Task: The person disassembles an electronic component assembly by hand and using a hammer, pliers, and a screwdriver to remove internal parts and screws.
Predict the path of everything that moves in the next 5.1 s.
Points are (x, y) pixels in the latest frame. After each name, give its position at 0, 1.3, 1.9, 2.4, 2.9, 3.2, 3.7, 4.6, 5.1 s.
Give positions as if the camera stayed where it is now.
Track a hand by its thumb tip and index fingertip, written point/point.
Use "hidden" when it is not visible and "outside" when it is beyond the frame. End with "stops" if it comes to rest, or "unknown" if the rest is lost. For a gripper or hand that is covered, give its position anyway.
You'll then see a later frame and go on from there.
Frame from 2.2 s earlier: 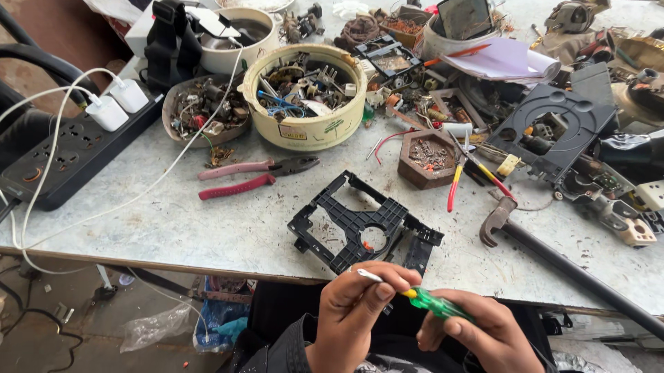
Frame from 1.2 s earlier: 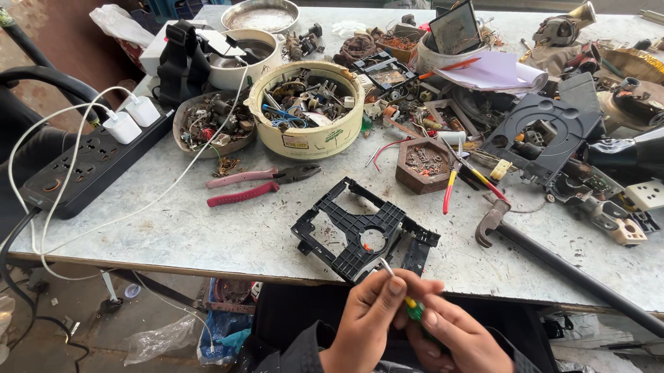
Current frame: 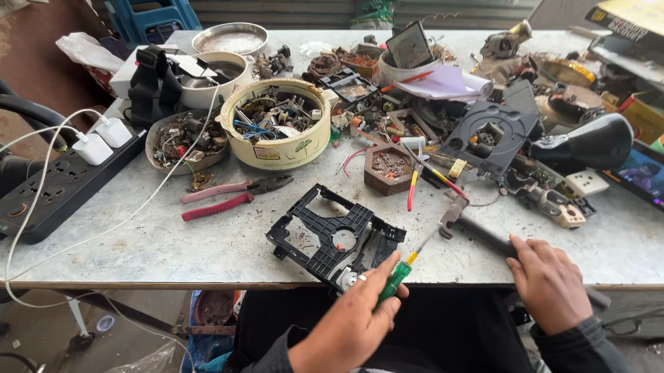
green-handled screwdriver: (399, 274) (360, 177) (358, 161) (395, 272) (390, 291) (386, 304) (401, 307) (399, 308) (471, 299)
claw hammer with dark handle: (503, 246) (426, 190) (473, 227) (482, 236) stops
left hand: (399, 303)/(400, 254) (354, 187)/(353, 175) (350, 180)/(346, 173) (393, 286)/(382, 276) unknown
right hand: (509, 261)/(515, 235) (426, 207)/(425, 171) (479, 249)/(475, 215) (445, 289)/(441, 250) (536, 290)/(529, 274) (475, 297)/(465, 282) (443, 312)/(436, 298) (427, 304)/(430, 296) (426, 290)/(424, 270)

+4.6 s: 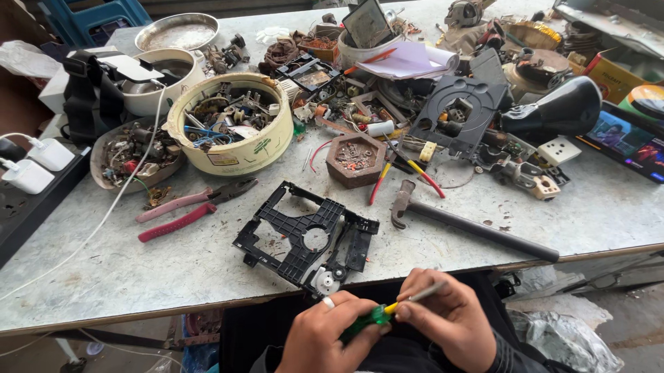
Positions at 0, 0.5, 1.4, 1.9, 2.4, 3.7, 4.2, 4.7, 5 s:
green-handled screwdriver: (378, 315) (452, 300) (415, 263) (408, 273) (406, 266) (399, 263) (388, 250) (367, 228) (358, 218)
left hand: (384, 327)/(374, 306) (374, 333)/(363, 306) (324, 277)/(332, 267) (327, 276)/(333, 267) (345, 271)/(348, 263) (348, 270)/(348, 262) (347, 268)/(346, 262) (346, 266)/(347, 255) (347, 267)/(343, 257)
right hand: (407, 308)/(409, 299) (406, 292)/(402, 271) (385, 271)/(380, 260) (377, 277)/(369, 265) (375, 277)/(370, 262) (402, 269)/(407, 236) (388, 258)/(389, 224) (366, 233)/(353, 198) (350, 217)/(360, 180)

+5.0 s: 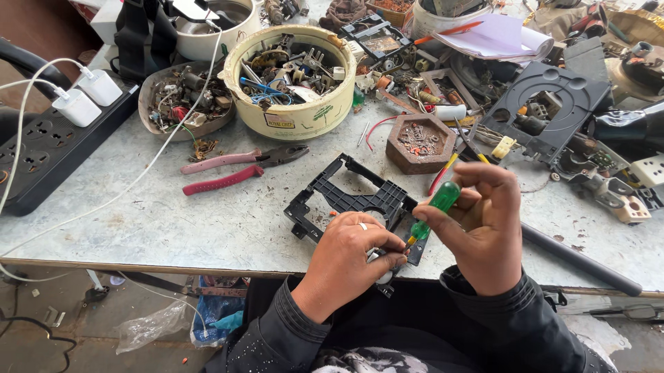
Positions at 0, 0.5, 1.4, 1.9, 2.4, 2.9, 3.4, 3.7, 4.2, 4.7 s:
green-handled screwdriver: (432, 212) (430, 219) (459, 240) (457, 230) (421, 220) (400, 230) (394, 250) (399, 253) (425, 262) (430, 255)
right hand: (421, 210)/(442, 170) (423, 230)/(447, 194) (464, 240)/(504, 215) (473, 236)/(488, 206) (426, 212)/(427, 179) (404, 235)/(390, 206) (401, 255)/(385, 240) (407, 261)/(395, 246) (424, 269)/(431, 248) (442, 262)/(440, 242)

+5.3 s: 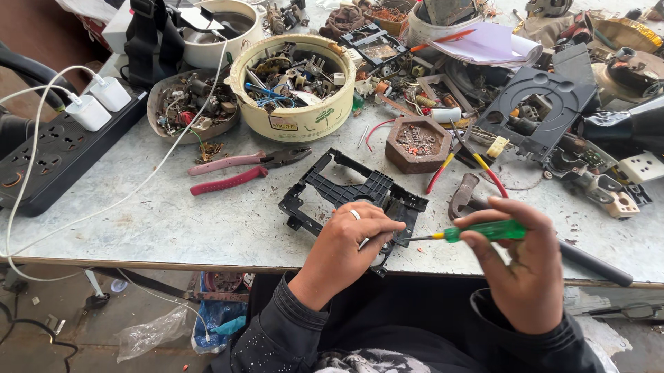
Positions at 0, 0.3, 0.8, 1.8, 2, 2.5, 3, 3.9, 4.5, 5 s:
green-handled screwdriver: (472, 233) (460, 209) (440, 215) stops
black plastic disc drive frame: (353, 201) (355, 196) (365, 197) (356, 198) (353, 199) (354, 202) (352, 203) (344, 231) stops
left hand: (392, 238)/(401, 227) (391, 243)/(389, 237) (382, 222)/(378, 210) (382, 220)/(378, 211) (381, 220)/(377, 213) (370, 241)/(366, 231) (347, 270)/(366, 275) (374, 298)/(383, 291) stops
right hand: (466, 239)/(493, 203) (462, 233)/(467, 226) (402, 247)/(404, 235) (393, 253)/(390, 241) (393, 246)/(392, 237) (397, 267)/(378, 242) (381, 282)/(372, 260) (384, 284)/(386, 273) stops

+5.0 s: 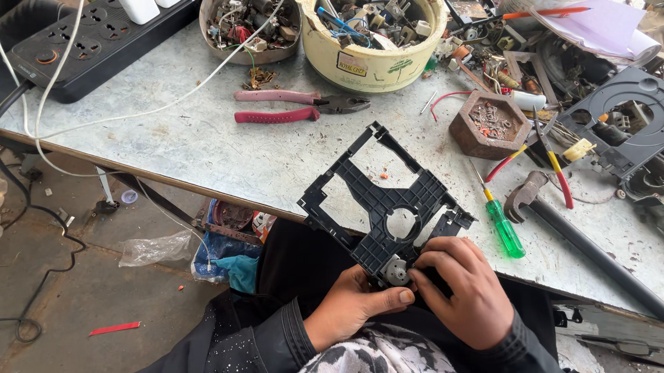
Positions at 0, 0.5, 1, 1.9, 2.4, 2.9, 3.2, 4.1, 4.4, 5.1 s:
red and yellow handled cutters: (537, 154) (537, 154) (537, 154) (529, 157) (542, 192) (476, 274) (488, 280) (494, 261) (490, 205) (425, 188)
black plastic disc drive frame: (389, 209) (387, 210) (375, 202) (396, 198) (413, 200) (413, 200) (413, 200) (402, 186) (385, 175) (414, 177)
left hand: (404, 293)/(407, 284) (403, 291)/(406, 281) (395, 267)/(396, 282) (383, 255)/(361, 275) (436, 276)/(449, 231) (460, 294)/(484, 280) (467, 300)/(483, 286) (549, 343)/(554, 190) (519, 254)/(516, 158) (431, 209)/(438, 150)
right hand: (416, 277)/(422, 264) (419, 279)/(413, 264) (558, 216)/(563, 202) (554, 180)/(562, 175) (607, 238)/(601, 223) (541, 280)/(536, 257) (495, 263)/(492, 222) (465, 283)/(472, 223) (434, 268)/(435, 229) (430, 251)/(422, 232)

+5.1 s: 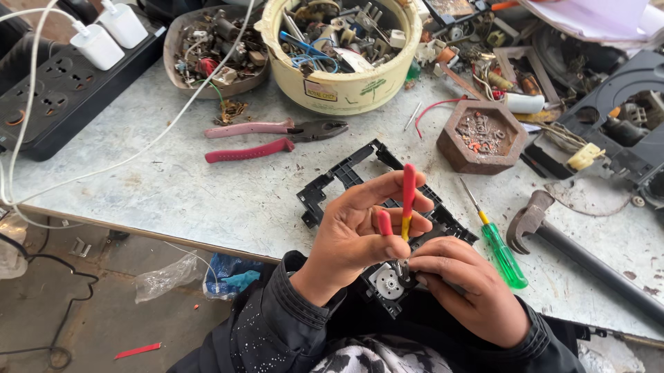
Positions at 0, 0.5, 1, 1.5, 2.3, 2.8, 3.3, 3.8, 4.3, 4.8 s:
red and yellow handled cutters: (398, 224) (405, 226) (406, 224) (409, 225) (432, 246) (429, 257) (408, 270) (443, 313) (446, 261) (390, 279)
black plastic disc drive frame: (382, 216) (387, 215) (387, 216) (392, 216) (388, 215) (376, 207) (378, 218) (384, 225) (380, 221) (381, 234)
left hand: (401, 251)/(413, 177) (411, 256)/(416, 179) (417, 259)/(414, 173) (420, 260)/(415, 175) (467, 275)/(426, 199) (449, 277)/(473, 218) (440, 265)/(431, 219) (437, 304)/(446, 255) (436, 306)/(449, 288) (471, 298)/(471, 268)
right hand: (419, 282)/(408, 262) (418, 279)/(407, 260) (416, 277)/(407, 258) (417, 278)/(407, 259) (413, 284)/(421, 256) (422, 274)/(414, 259) (410, 279)/(414, 244) (403, 290)/(392, 259) (410, 273)/(400, 249) (428, 286)/(430, 258)

